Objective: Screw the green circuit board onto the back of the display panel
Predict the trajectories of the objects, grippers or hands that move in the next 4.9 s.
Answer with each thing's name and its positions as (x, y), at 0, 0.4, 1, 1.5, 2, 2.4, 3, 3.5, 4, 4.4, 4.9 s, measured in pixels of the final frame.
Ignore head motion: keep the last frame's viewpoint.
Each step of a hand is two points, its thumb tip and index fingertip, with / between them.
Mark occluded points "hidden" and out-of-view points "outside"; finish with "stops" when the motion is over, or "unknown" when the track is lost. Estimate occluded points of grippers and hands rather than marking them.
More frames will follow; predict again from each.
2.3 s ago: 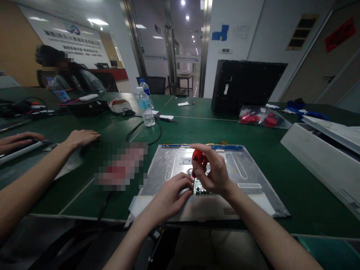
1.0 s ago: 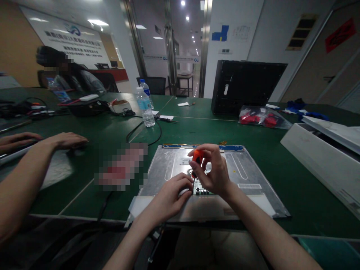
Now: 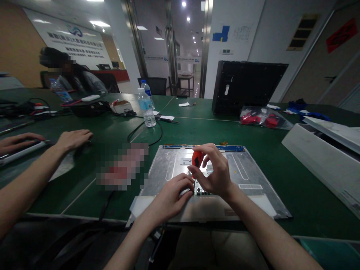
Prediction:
right hand: (191, 167)/(192, 152) (195, 163)/(191, 150) (193, 163)/(193, 151) (192, 166)/(197, 153) (192, 164)/(195, 151) (197, 162)/(196, 151) (195, 163)/(193, 150) (199, 163)/(196, 151) (194, 163)/(191, 148) (195, 162)/(191, 148) (191, 162)/(189, 151)

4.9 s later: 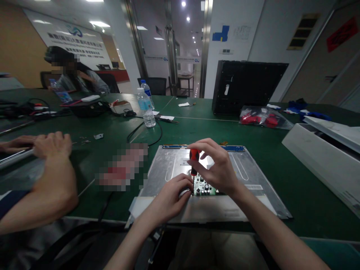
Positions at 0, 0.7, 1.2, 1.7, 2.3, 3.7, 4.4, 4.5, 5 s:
right hand: (190, 162)/(189, 151) (190, 171)/(191, 164) (190, 173)/(188, 166) (184, 174)/(191, 166) (189, 170)/(191, 165) (192, 171)/(188, 162) (186, 172)/(192, 167) (190, 171)/(191, 167) (194, 170)/(191, 165)

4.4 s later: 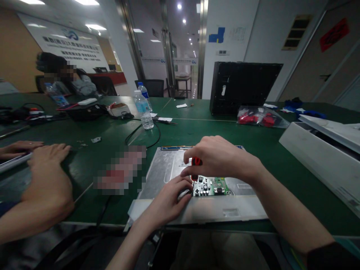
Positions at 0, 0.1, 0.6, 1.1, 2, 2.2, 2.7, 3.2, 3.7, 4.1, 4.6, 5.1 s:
orange and black screwdriver: (195, 168) (195, 168) (196, 168) (195, 168) (197, 165) (196, 167) (195, 167) (194, 168) (193, 167) (194, 166) (196, 164) (216, 138)
right hand: (184, 173)/(190, 168) (188, 172)/(189, 168) (192, 171)/(189, 166) (191, 171)/(189, 168) (193, 167)/(191, 162) (192, 169)/(189, 164) (192, 170)/(189, 165) (193, 175)/(187, 168) (190, 172)/(187, 164) (186, 172)/(186, 162) (189, 169)/(189, 159) (208, 143)/(213, 135)

